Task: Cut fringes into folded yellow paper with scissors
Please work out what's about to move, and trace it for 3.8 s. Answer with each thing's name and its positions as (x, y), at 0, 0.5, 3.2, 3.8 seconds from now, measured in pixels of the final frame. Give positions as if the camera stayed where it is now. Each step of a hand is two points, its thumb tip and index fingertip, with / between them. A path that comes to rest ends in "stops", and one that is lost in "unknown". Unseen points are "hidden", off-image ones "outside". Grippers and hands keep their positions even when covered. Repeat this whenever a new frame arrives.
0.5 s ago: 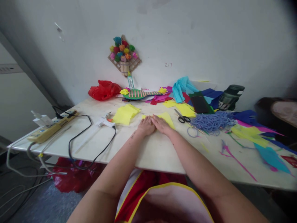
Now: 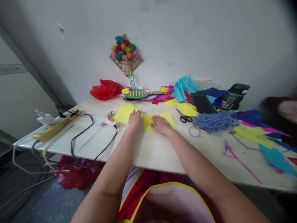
folded yellow paper: (153, 121) (162, 118) (155, 120) (157, 118)
left hand: (140, 118)/(141, 111) (156, 121)/(156, 116) unknown
right hand: (151, 123)/(152, 117) (153, 124)/(153, 117) (157, 122)/(157, 116) (158, 121)/(158, 116)

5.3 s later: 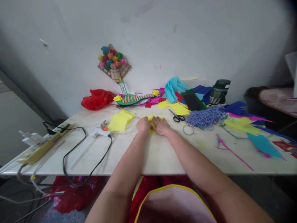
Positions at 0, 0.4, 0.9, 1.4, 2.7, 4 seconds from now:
folded yellow paper: (152, 122) (152, 121) (152, 121) (152, 119) (153, 118) (151, 116)
black-handled scissors: (177, 116) (177, 116) (177, 116) (172, 113) (166, 108) (164, 108)
left hand: (151, 121)/(148, 121) (152, 121)/(148, 122) (150, 119)/(147, 120) (147, 116)/(145, 116) stops
right hand: (151, 125)/(153, 119) (152, 126)/(153, 118) (151, 124)/(154, 118) (171, 114)/(173, 114) (162, 112)/(165, 111) (161, 115)/(162, 110)

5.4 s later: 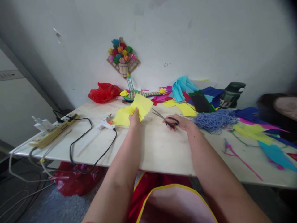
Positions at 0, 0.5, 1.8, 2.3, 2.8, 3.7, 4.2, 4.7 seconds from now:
black-handled scissors: (165, 119) (163, 121) (159, 119) stops
left hand: (137, 108)/(135, 107) (138, 108)/(136, 108) (140, 108)/(138, 108) (140, 108)/(138, 108) (140, 109)/(138, 108) (140, 109)/(138, 109) (142, 109)/(141, 108) (142, 108)/(141, 109)
right hand: (165, 120)/(164, 123) (162, 122)/(162, 126) (159, 119)/(158, 123) stops

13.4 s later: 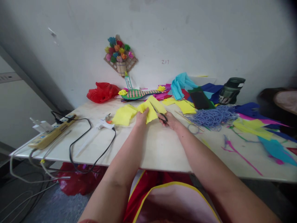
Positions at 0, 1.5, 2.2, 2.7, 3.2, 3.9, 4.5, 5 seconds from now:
black-handled scissors: (159, 115) (167, 115) (160, 115) stops
right hand: (157, 115)/(161, 118) (170, 113)/(166, 119) (160, 114)/(157, 118) (158, 113)/(158, 119) stops

